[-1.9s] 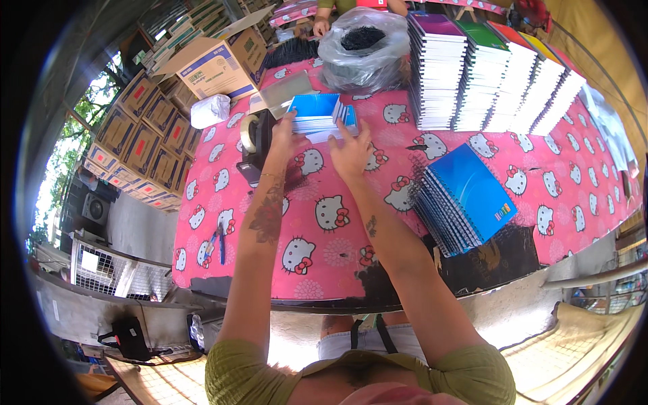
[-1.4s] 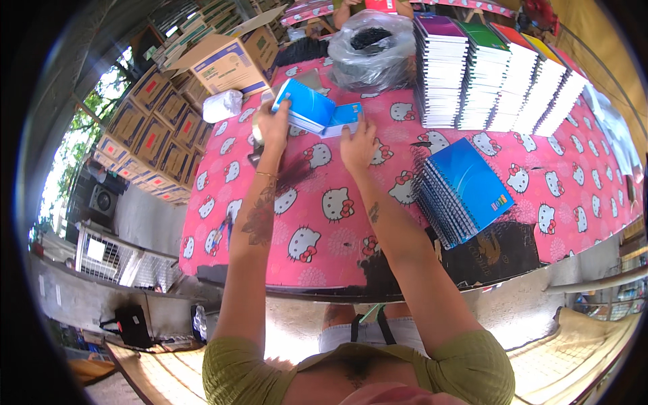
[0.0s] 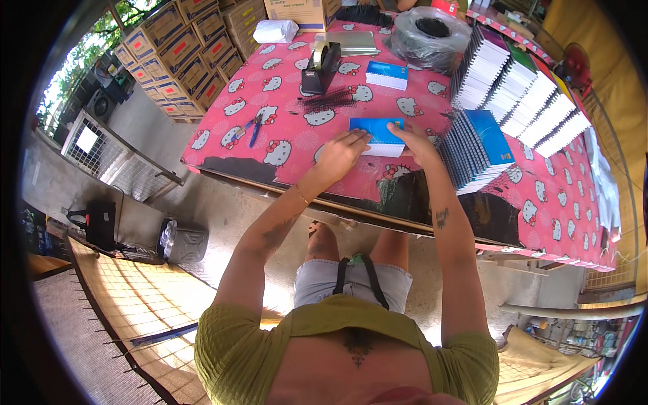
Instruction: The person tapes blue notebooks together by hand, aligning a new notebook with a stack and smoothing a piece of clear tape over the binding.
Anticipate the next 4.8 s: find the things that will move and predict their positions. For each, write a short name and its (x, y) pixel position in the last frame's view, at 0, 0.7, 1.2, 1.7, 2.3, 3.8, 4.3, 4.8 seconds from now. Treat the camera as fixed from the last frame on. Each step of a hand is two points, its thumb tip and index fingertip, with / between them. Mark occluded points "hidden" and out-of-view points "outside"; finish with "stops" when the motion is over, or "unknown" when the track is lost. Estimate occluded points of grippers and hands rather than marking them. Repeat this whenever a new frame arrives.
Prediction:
blue notebook: (378, 131) (385, 185) (370, 178) stops
black spiral binding coil: hidden hidden hidden hidden (322, 131) (337, 158) stops
left hand: (369, 149)/(372, 136) (330, 112)/(326, 103) (323, 140)/(327, 129) (326, 151)/(329, 142) (320, 144)/(317, 141) (342, 165)/(343, 158) stops
right hand: (393, 122)/(400, 120) (389, 188)/(399, 175) (378, 184)/(376, 172) (382, 185)/(380, 174) stops

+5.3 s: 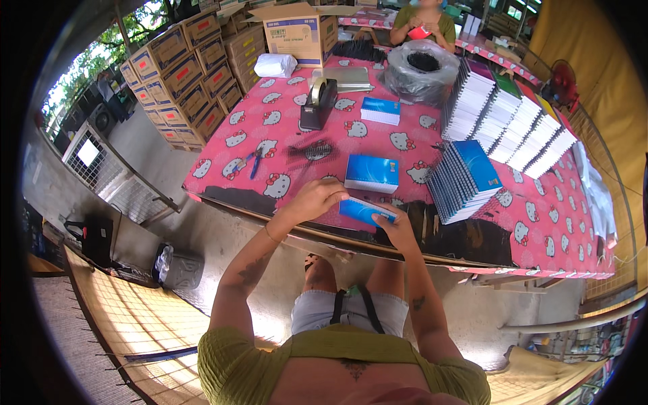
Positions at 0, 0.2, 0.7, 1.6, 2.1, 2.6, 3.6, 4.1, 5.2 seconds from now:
blue notebook: (367, 212) (368, 212) (369, 211) (378, 218) (378, 218) (380, 222) (377, 224) (373, 217) (369, 213)
black spiral binding coil: (342, 194) (344, 194) (337, 190) (362, 206) (364, 207) (367, 211) (368, 210) (369, 210) (369, 203)
left hand: (347, 200)/(345, 192) (352, 201)/(351, 189) (356, 219)/(349, 188) (363, 217)/(361, 206) (366, 216)/(362, 207) (370, 233)/(364, 200) (375, 240)/(366, 201) (371, 220)/(372, 197) (383, 233)/(370, 192)

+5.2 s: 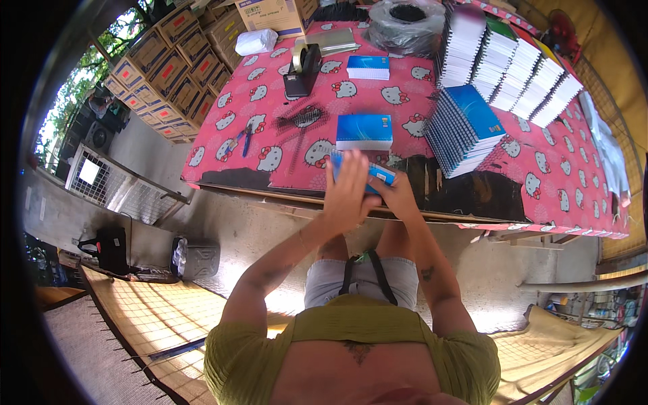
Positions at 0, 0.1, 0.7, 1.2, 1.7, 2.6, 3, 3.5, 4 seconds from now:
blue notebook: (366, 173) (372, 173) (377, 175) (364, 170) (362, 171) (372, 177) (378, 179) (476, 110) (475, 110)
black spiral binding coil: (362, 163) (363, 163) (364, 161) (365, 160) (364, 164) (379, 171) (385, 172) (501, 104) (459, 106)
left hand: (381, 193)/(362, 152) (383, 189)/(365, 148) (380, 174)/(379, 166) (390, 207)/(383, 169) (382, 177)/(385, 154) (378, 176)/(381, 168) (377, 180)/(381, 168) (475, 85)/(480, 62) (425, 93)/(426, 84)
right hand: (370, 179)/(367, 170) (372, 179)/(368, 168) (375, 178)/(373, 171) (376, 179)/(373, 168) (372, 179)/(371, 172) (394, 176)/(392, 168) (397, 175)/(401, 169) (485, 123)/(491, 97) (476, 128)/(484, 111)

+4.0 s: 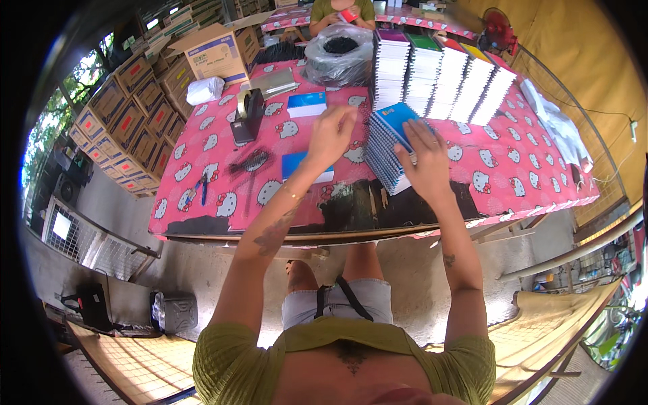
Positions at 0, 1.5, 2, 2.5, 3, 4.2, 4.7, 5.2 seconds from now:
blue notebook: (306, 164) (319, 198) (320, 201) (322, 202) (321, 205) (333, 212) (338, 216) (328, 208)
black spiral binding coil: (249, 192) hidden (279, 197) (281, 192) (291, 194) hidden hidden (327, 204)
left hand: (353, 120)/(353, 112) (289, 203)/(285, 187) (285, 202)/(284, 193) (288, 195)/(287, 187) (298, 198)/(295, 191) (327, 221)/(310, 182) (341, 215)/(325, 175) (340, 224)/(323, 189)
right hand: (405, 141)/(411, 124) (327, 201)/(326, 190) (328, 204)/(323, 195) (328, 205)/(324, 196) (329, 206)/(325, 196) (333, 209)/(330, 198) (331, 210)/(327, 201) (326, 214)/(321, 203)

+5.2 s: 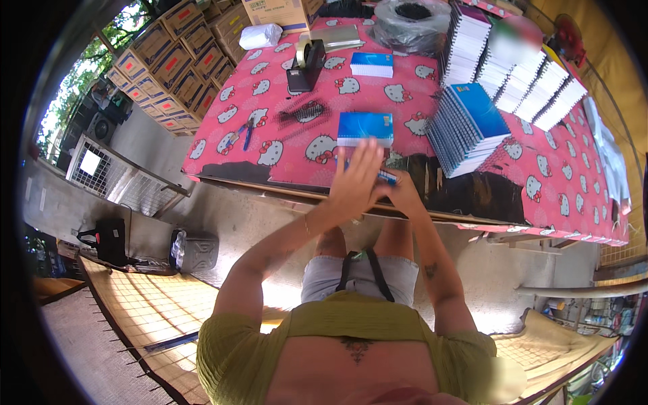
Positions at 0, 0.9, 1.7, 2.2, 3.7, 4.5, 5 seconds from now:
blue notebook: (377, 176) (362, 172) (372, 180) (434, 112) (476, 106) stops
blue notebook: (366, 126) (366, 126) (366, 126) hidden (369, 166) stops
black spiral binding coil: (380, 173) (363, 165) (380, 171) (440, 121) hidden hidden hidden
left hand: (387, 196)/(377, 156) (382, 186)/(384, 158) (378, 177)/(378, 167) (406, 118)/(418, 109) (313, 125)/(313, 118) (335, 163)/(336, 154) (340, 160)/(343, 147)
right hand: (374, 182)/(370, 170) (371, 179)/(370, 172) (394, 175)/(392, 170) (475, 145)/(494, 130) (381, 169)/(396, 150) (377, 172)/(376, 162) (378, 172)/(376, 164)

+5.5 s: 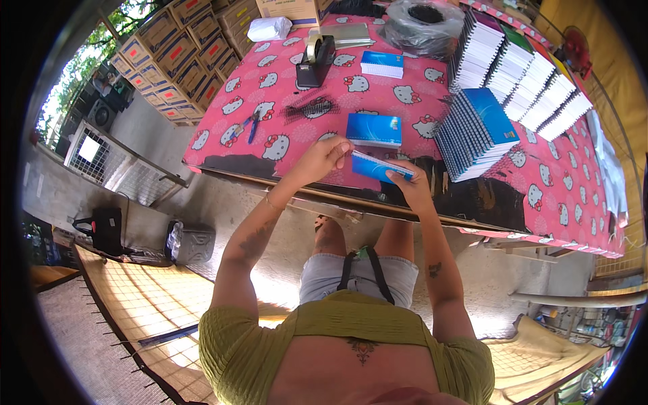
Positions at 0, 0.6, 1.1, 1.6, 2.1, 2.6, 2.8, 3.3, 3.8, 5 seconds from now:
black spiral binding coil: (347, 150) (352, 152) (357, 156) (355, 154) (371, 156) (377, 167) (379, 167) (380, 169) (378, 162) (390, 172)
left hand: (346, 146)/(350, 148) (356, 157)/(358, 148) (368, 183)/(357, 151) (364, 169)/(358, 141) (372, 175)/(370, 147) (374, 175)/(371, 166) (375, 174)/(371, 165) (379, 177)/(380, 154) (388, 200)/(383, 160) (390, 177)/(390, 169)
right hand: (387, 173)/(385, 164) (389, 173)/(386, 164) (384, 176)/(384, 167) (386, 174)/(385, 167) (389, 174)/(388, 164) (385, 181)/(383, 170) (385, 180)/(383, 170) (385, 181)/(384, 170) (386, 176)/(386, 165) (406, 180)/(403, 173)

